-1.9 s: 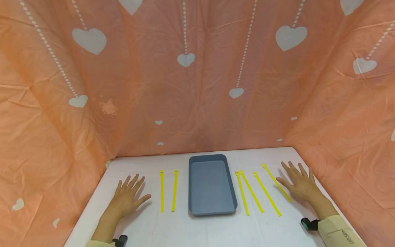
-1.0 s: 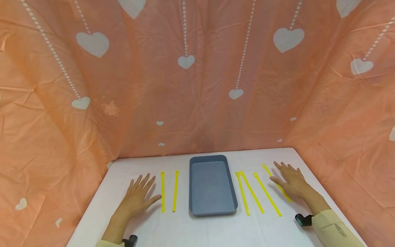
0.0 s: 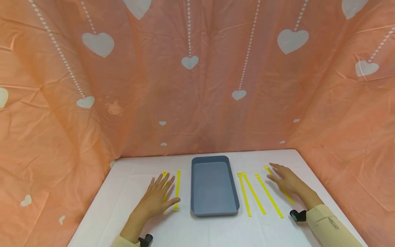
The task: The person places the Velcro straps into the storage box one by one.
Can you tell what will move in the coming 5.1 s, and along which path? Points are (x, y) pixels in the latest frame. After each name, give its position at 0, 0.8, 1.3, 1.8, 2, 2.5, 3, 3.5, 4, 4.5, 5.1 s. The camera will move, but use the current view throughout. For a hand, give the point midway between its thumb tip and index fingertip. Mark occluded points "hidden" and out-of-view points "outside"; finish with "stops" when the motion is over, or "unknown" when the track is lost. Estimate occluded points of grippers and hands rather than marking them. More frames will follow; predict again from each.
left hand: (174, 188) (187, 192) (193, 195) (198, 196) stops

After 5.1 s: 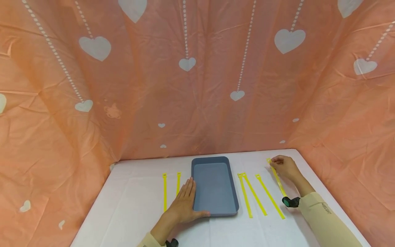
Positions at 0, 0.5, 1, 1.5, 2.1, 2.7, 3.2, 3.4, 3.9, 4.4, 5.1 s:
yellow Velcro strap: (278, 180) (276, 174) (271, 166) (258, 167) (241, 169) (229, 172) (220, 175) (217, 177) (210, 181) (205, 185) (199, 189)
right hand: (268, 164) (268, 155) (263, 149) (250, 149) (235, 154) (225, 158) (218, 160) (216, 161) (210, 164) (205, 167) (197, 172)

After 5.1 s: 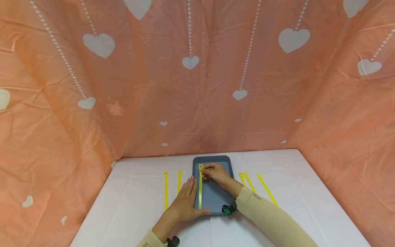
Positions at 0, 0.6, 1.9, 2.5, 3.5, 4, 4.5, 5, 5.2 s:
right hand: (199, 170) (196, 170) (197, 174) (197, 173) (201, 172) (210, 171) (220, 171) (233, 171) (237, 170)

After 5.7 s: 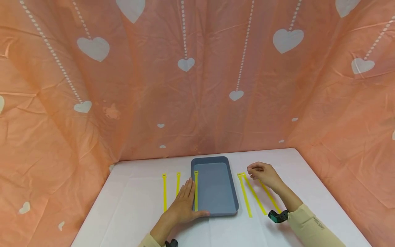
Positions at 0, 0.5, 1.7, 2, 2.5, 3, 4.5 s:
right hand: (245, 170) (252, 171) (259, 176) (258, 177) (256, 177) (256, 178) (261, 170)

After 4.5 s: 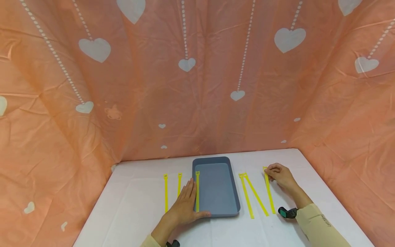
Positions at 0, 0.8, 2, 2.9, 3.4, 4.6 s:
yellow Velcro strap: (269, 191) (270, 183) (250, 171) (231, 177) (222, 179) (208, 185)
right hand: (263, 171) (261, 159) (247, 152) (230, 157) (221, 160) (206, 166)

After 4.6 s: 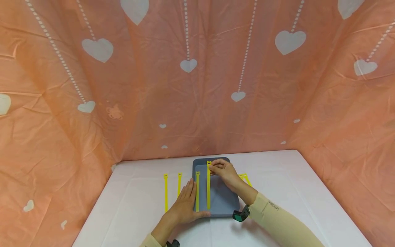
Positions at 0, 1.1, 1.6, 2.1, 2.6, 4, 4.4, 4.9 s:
yellow Velcro strap: (209, 185) (204, 188) (204, 189) stops
right hand: (207, 166) (203, 169) (202, 171) (202, 174) stops

